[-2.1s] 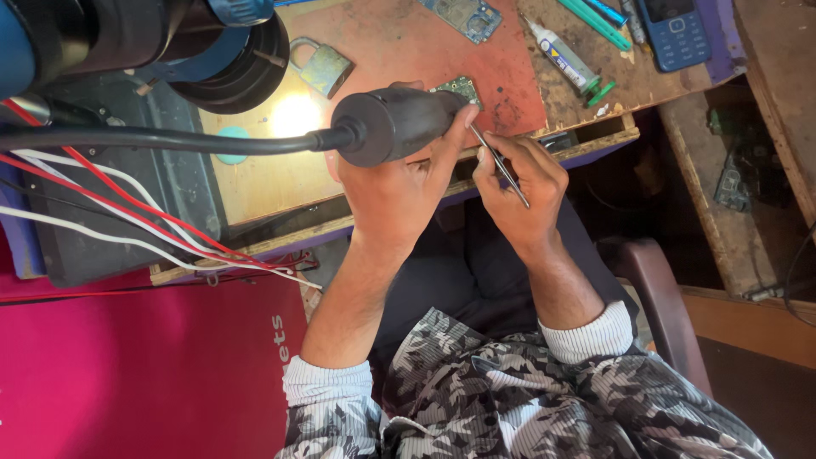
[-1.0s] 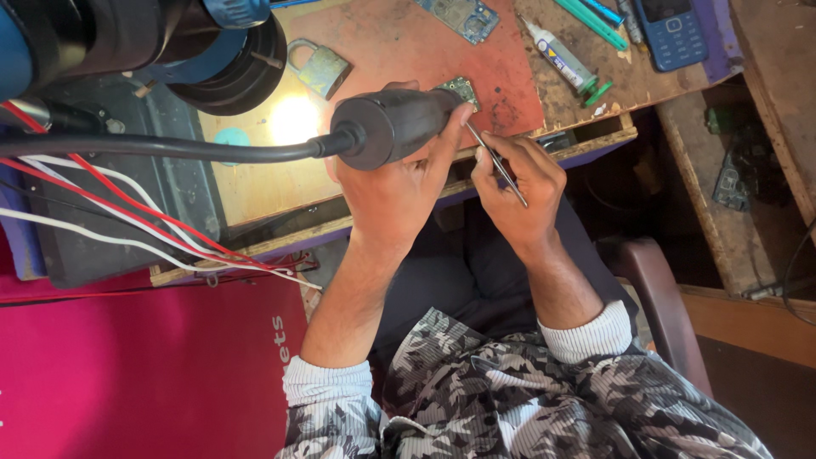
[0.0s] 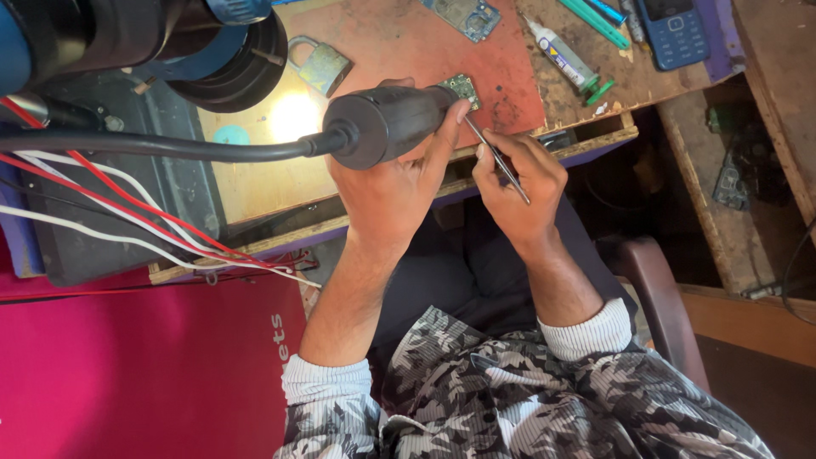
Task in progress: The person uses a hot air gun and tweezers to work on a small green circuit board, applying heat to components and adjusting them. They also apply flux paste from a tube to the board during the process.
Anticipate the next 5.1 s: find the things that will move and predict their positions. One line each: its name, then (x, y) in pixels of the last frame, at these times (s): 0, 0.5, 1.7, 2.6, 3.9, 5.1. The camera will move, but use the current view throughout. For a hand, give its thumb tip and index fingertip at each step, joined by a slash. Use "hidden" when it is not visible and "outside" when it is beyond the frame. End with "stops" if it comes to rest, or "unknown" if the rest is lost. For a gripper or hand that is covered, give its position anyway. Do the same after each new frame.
black hot air gun: (385, 124) (386, 125) (390, 119) (388, 125) (317, 148) (325, 152)
metal tweezers: (500, 162) (498, 163) (497, 162) (497, 163) (555, 147) (538, 166)
left hand: (465, 110)/(426, 100) (464, 110)/(426, 101) (466, 110)/(416, 92) (465, 110)/(424, 97) (420, 114)/(371, 101) (430, 122)/(375, 105)
right hand: (482, 148)/(490, 129) (482, 149)/(489, 130) (480, 149)/(487, 130) (480, 149)/(487, 131) (542, 135)/(552, 120) (522, 152)/(532, 138)

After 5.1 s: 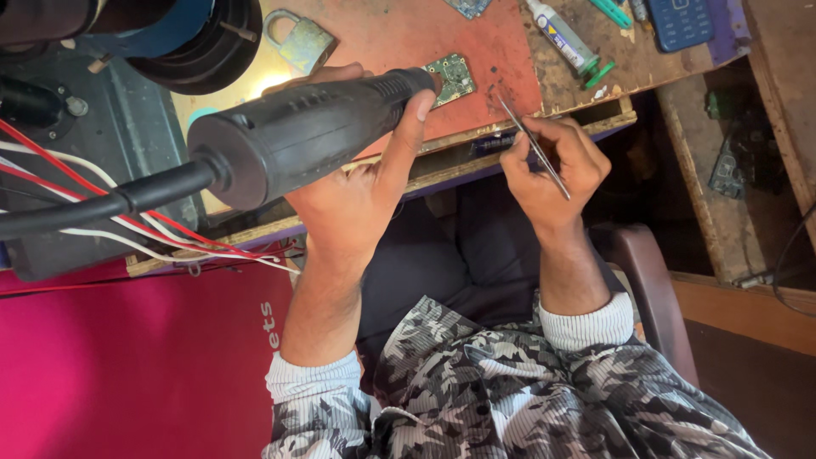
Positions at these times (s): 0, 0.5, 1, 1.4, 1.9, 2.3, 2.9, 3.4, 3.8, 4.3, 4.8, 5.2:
black hot air gun: (306, 133) (305, 132) (309, 130) (310, 128) (310, 129) (310, 130) (311, 130) (298, 136) (286, 169) (287, 176) stops
metal tweezers: (537, 149) (534, 139) (548, 128) (548, 127) (554, 130) (552, 135) (539, 138) (541, 138) (542, 136) (535, 138) stops
left hand: (423, 100)/(361, 79) (425, 100)/(366, 81) (425, 100)/(365, 80) (426, 98)/(366, 79) (425, 99)/(362, 76) (425, 101)/(362, 78) (425, 99)/(365, 77) (419, 96)/(358, 78) (408, 96)/(338, 75) (410, 102)/(328, 80) stops
right hand: (520, 133)/(531, 119) (522, 131)/(534, 114) (531, 121)/(539, 104) (531, 122)/(538, 105) (538, 120)/(547, 104) (537, 125)/(546, 106) (526, 130)/(536, 112) (527, 129)/(536, 112) (528, 128)/(539, 108) (522, 128)/(534, 110) stops

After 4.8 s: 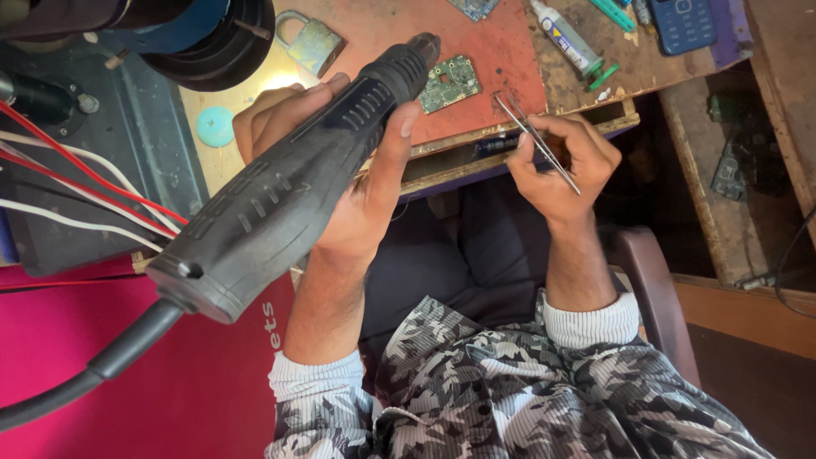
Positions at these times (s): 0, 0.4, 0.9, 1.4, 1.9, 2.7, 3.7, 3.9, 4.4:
metal tweezers: (538, 143) (535, 143) (535, 144) (535, 146) (526, 153) stops
right hand: (525, 134)/(538, 117) (523, 136)/(534, 120) (523, 135)/(534, 119) (521, 135)/(534, 121) (514, 143)/(529, 131) stops

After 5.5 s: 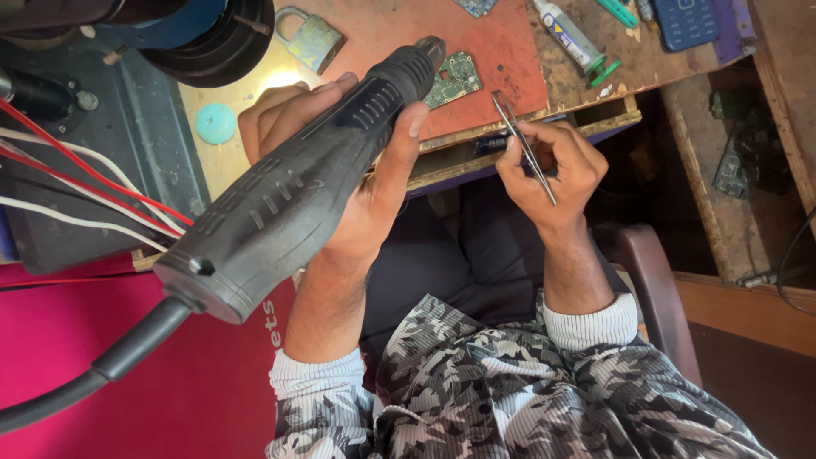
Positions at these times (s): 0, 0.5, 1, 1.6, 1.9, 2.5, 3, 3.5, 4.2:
black hot air gun: (298, 182) (298, 182) (299, 182) (309, 185) (310, 186) (307, 187) (303, 188) (313, 187) (376, 143)
metal tweezers: (525, 148) (525, 148) (524, 148) (503, 146) (499, 148) (497, 146) (504, 146) stops
left hand: (422, 112)/(344, 88) (420, 112)/(343, 87) (420, 112)/(343, 91) (427, 116)/(353, 92) (427, 117)/(349, 92) (425, 118)/(348, 91) (424, 120)/(346, 92) (432, 114)/(354, 87) (472, 108)/(418, 80)
right hand: (512, 136)/(526, 123) (512, 138)/(525, 125) (511, 139)/(524, 126) (492, 135)/(505, 120) (485, 137)/(499, 121) (485, 139)/(500, 122) (492, 143)/(506, 119) (485, 139)/(496, 122) (489, 141)/(498, 121)

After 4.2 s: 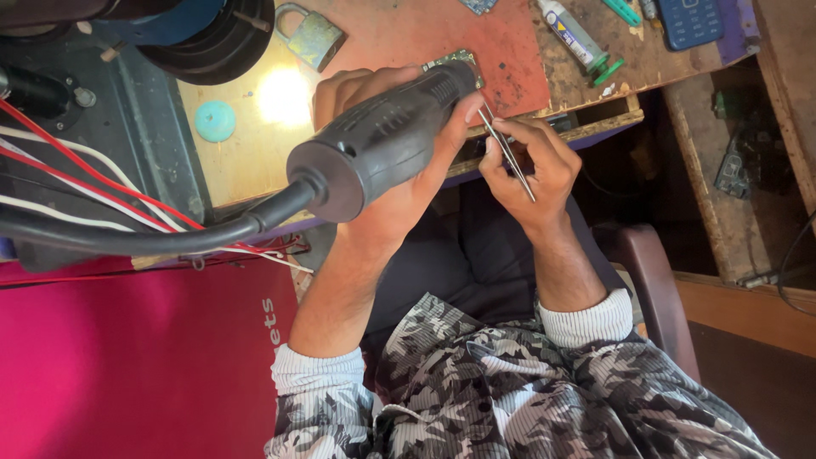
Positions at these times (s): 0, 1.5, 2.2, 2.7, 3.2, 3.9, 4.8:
black hot air gun: (380, 138) (382, 126) (378, 133) (377, 132) (382, 128) (390, 116) (393, 108)
metal tweezers: (505, 148) (505, 147) (511, 143) (524, 142) stops
right hand: (491, 140)/(501, 120) (489, 139)/(501, 126) (496, 136)/(508, 122) (506, 133)/(513, 119) (507, 129)/(511, 116) stops

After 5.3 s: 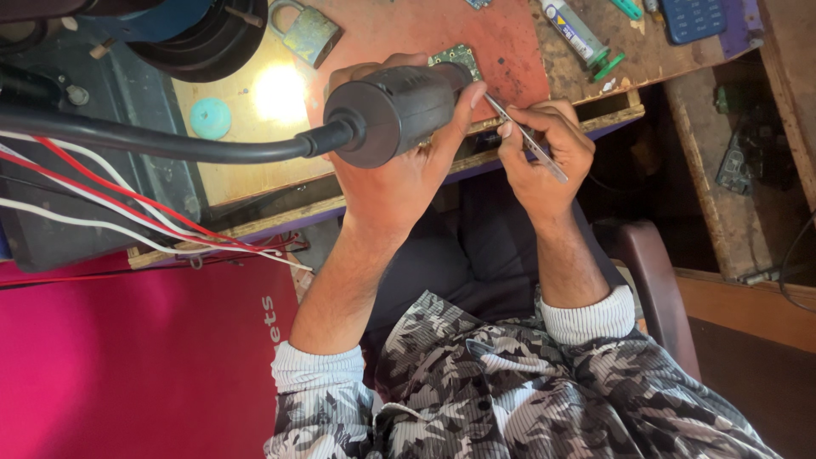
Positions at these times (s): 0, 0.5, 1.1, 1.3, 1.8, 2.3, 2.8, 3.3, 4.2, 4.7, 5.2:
black hot air gun: (395, 111) (393, 114) (378, 119) (363, 128) (346, 124) (336, 123) (334, 123) (347, 132) (368, 145) (379, 139) (381, 139)
metal tweezers: (527, 136) (526, 136) (543, 136) (564, 160) (562, 263) (602, 197) (583, 80) (537, 125) stops
left hand: (476, 88)/(426, 71) (473, 90)/(423, 70) (463, 90)/(410, 70) (457, 90)/(409, 75) (448, 90)/(393, 68) (439, 91)/(383, 71) (444, 82)/(390, 64) (450, 86)/(409, 77) (465, 99)/(427, 89) stops
right hand: (506, 124)/(509, 111) (508, 126)/(519, 109) (529, 123)/(543, 109) (555, 175)/(556, 128) (519, 305)/(520, 303) (608, 201)/(611, 127) (627, 54)/(563, 63) (512, 114)/(527, 92) (516, 114)/(530, 106) stops

